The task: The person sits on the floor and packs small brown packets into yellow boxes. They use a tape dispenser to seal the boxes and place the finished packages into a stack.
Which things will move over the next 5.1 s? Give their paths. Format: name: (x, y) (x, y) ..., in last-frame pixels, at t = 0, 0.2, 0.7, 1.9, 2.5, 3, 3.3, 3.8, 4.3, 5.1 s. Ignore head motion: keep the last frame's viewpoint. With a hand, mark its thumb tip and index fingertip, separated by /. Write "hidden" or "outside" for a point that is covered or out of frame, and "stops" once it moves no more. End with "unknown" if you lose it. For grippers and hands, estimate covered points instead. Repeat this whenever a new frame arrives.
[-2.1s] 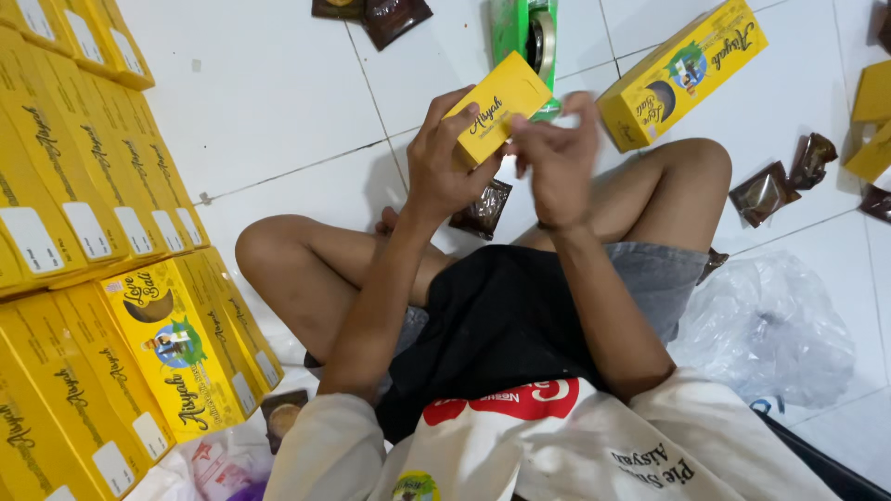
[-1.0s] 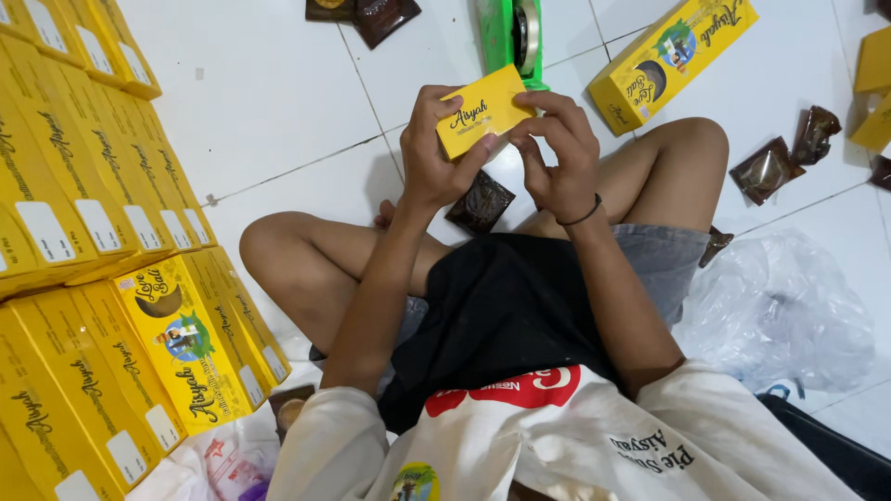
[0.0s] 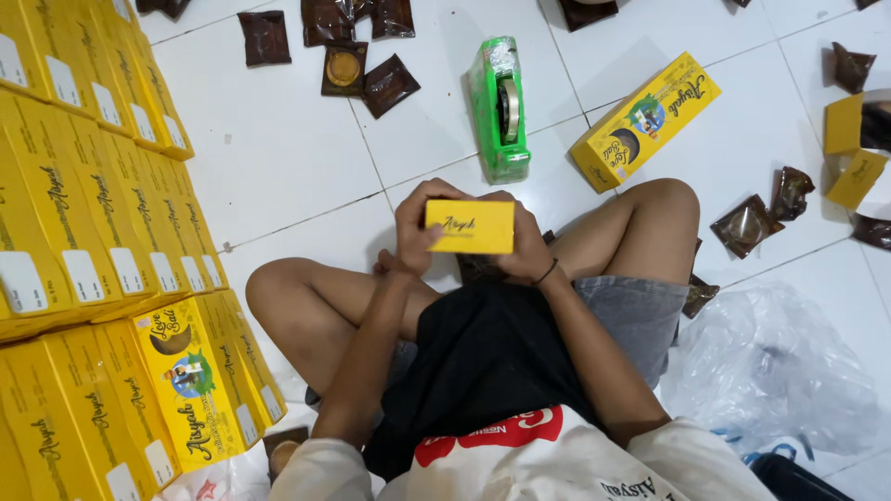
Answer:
yellow Aisyah pie box: (469, 227) (468, 243) (242, 365) (160, 395) stops
yellow Aisyah pie box: (646, 121) (646, 121) (646, 121) (401, 184) (407, 197) (411, 197) (410, 199) (408, 200) (396, 206) (384, 202)
left hand: (441, 235)/(458, 206) (430, 280)/(424, 239) (302, 418)/(221, 379) (417, 215)/(396, 159) (412, 225)/(412, 176) (413, 232)/(418, 181) (437, 210)/(440, 172) (443, 191)/(448, 180) (435, 193)/(436, 203) (418, 181)/(423, 177)
right hand: (481, 252)/(488, 204) (452, 274)/(431, 274) (549, 152)/(562, 118) (569, 140)/(567, 128) (500, 183)/(494, 195) (527, 160)/(542, 177) (534, 154)/(518, 157) (478, 193)/(476, 202) (447, 179)/(447, 154) (424, 191)/(456, 143)

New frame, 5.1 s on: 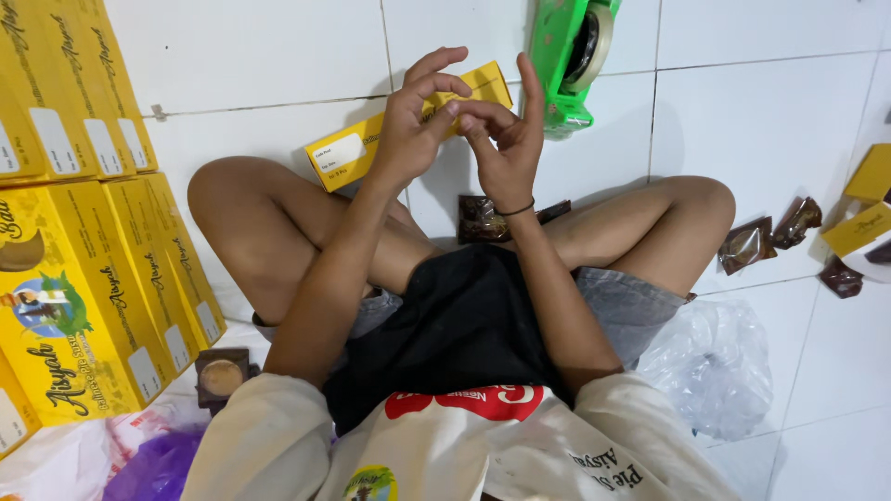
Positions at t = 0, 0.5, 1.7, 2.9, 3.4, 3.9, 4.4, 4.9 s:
yellow Aisyah pie box: (408, 125) (409, 127) (423, 91) (451, 86) (474, 115) (416, 126) (453, 76) (479, 114)
left hand: (461, 108)/(470, 106) (442, 144)/(469, 84) (411, 147)/(401, 62) (464, 130)/(435, 93) (438, 245)/(404, 164) (450, 160)/(398, 111) (468, 107)/(428, 37) (495, 148)/(477, 125)
right hand: (463, 124)/(524, 69) (486, 128)/(527, 94) (430, 126)/(470, 132) (613, 164)/(736, 157) (459, 133)/(494, 87) (587, 117)/(568, 125) (535, 142)/(524, 148) (598, 204)/(646, 189)

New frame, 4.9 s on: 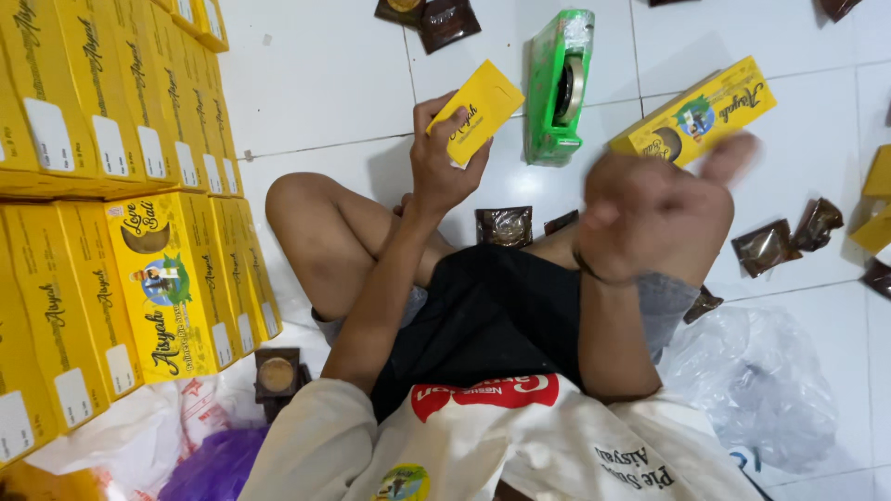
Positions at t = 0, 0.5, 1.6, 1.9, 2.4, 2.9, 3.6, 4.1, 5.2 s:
yellow Aisyah pie box: (471, 117) (508, 174) (294, 275) (399, 231) (249, 354) (399, 244) (137, 250) (137, 285) (137, 285)
yellow Aisyah pie box: (692, 118) (692, 118) (692, 118) (692, 118) (692, 118) (692, 118) (692, 118) (709, 105) (448, 134)
left hand: (488, 145)/(468, 121) (546, 255)/(502, 224) (277, 293)/(279, 238) (421, 256)/(433, 225) (196, 371)/(221, 315) (406, 267)/(432, 254) (207, 266)/(124, 236) (531, 227)/(534, 201) (461, 157)/(483, 108)
right hand: (570, 176)/(605, 158) (509, 169)/(485, 154) (489, 281)/(470, 229) (514, 327)/(483, 277) (465, 329)/(455, 274) (497, 388)/(482, 342) (570, 224)/(578, 194) (666, 116)/(735, 114) (567, 112)/(576, 105)

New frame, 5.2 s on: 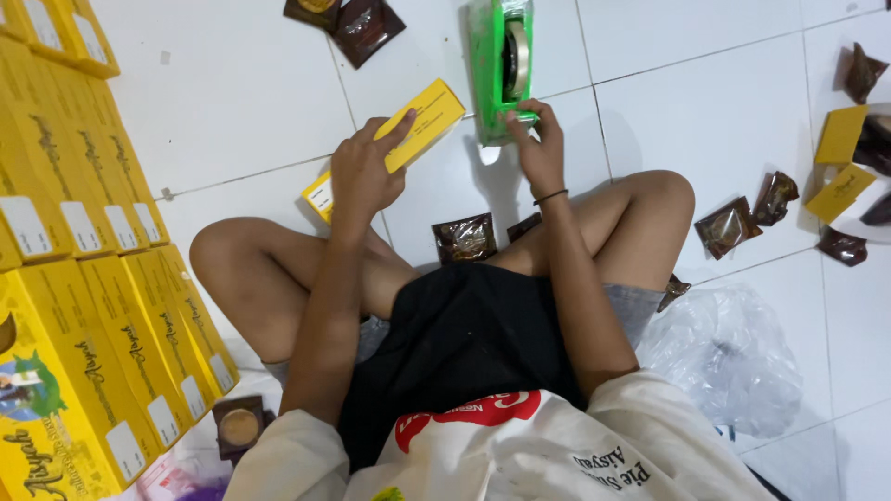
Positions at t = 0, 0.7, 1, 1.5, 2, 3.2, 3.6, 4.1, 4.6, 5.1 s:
yellow Aisyah pie box: (384, 150) (364, 155) (387, 141) (375, 126) (373, 115) (380, 153) (329, 152) (346, 147) (353, 156) (347, 175)
left hand: (400, 178)/(416, 123) (388, 179)/(414, 116) (409, 163)/(436, 103) (391, 183)/(377, 112) (398, 139)/(375, 104) (412, 183)/(362, 164) (415, 179)/(345, 137) (427, 183)/(371, 148) (370, 165)/(379, 145) (407, 212)/(390, 172)
right hand: (508, 117)/(518, 108) (437, 162)/(471, 178) (527, 108)/(511, 116) (413, 150)/(445, 143) (525, 109)/(514, 111) (441, 203)/(465, 214) (529, 118)/(525, 112) (494, 146)/(488, 151) (406, 174)/(427, 138) (406, 190)/(427, 147)

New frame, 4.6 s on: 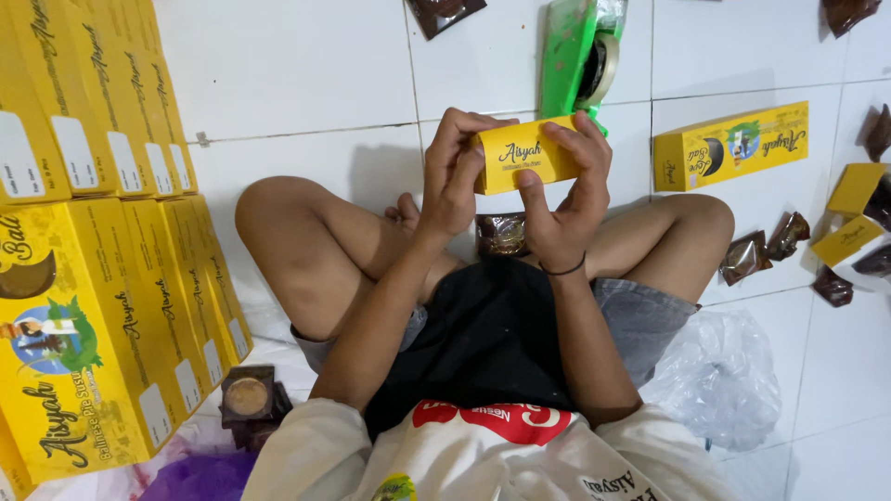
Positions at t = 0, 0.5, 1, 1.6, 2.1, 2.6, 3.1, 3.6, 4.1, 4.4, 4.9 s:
yellow Aisyah pie box: (526, 154) (526, 175) (548, 157) (555, 185) (518, 348) outside (110, 389) stops
yellow Aisyah pie box: (731, 146) (731, 146) (731, 146) (731, 146) (731, 146) (731, 146) (731, 146) (759, 148) (575, 168) (465, 141) (454, 157)
left hand: (481, 157)/(492, 139) (518, 213)/(519, 171) (527, 211)/(536, 181) (552, 219)/(546, 182) (517, 327)/(471, 230) (121, 397)/outside (465, 213)/(429, 152) (511, 171)/(493, 134) (570, 174)/(618, 162) (469, 164)/(466, 134) (471, 189)/(463, 140)
right hand: (529, 174)/(558, 142) (530, 191)/(559, 152) (517, 198)/(547, 193) (493, 212)/(530, 154) (487, 288)/(471, 296) (537, 248)/(551, 201) (562, 227)/(578, 189) (702, 124)/(773, 163) (632, 223)/(617, 176) (639, 135)/(629, 126) (564, 167)/(556, 175)

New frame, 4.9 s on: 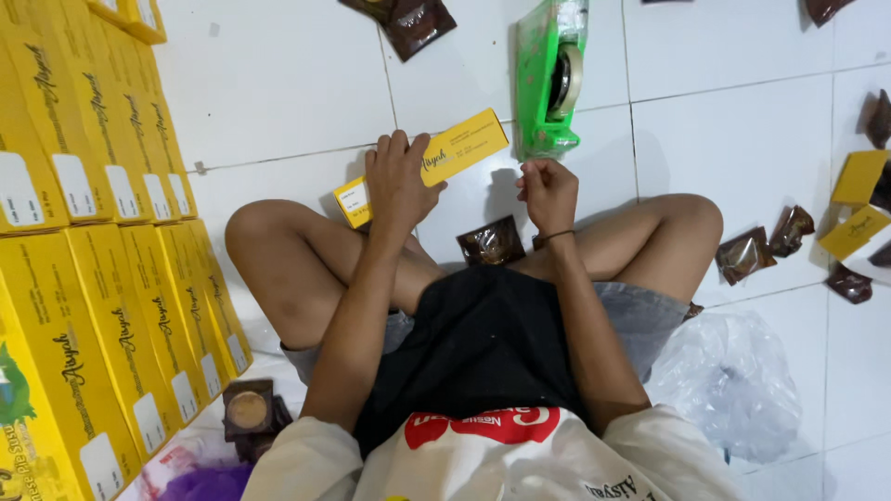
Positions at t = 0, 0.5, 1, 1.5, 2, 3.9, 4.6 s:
yellow Aisyah pie box: (422, 167) (422, 151) (452, 131) (454, 123) (473, 127) hidden (476, 177)
left hand: (441, 197)/(428, 150) (456, 170)/(433, 121) (447, 180)/(442, 124) (430, 138)/(431, 113) (461, 186)/(416, 142) (542, 258)/(537, 230) (510, 211)/(506, 186)
right hand: (531, 170)/(526, 179) (593, 141)/(594, 155) (473, 162)/(498, 146) (576, 135)/(560, 139) (551, 165)/(548, 164) (503, 173)/(497, 159) (480, 235)/(495, 205)

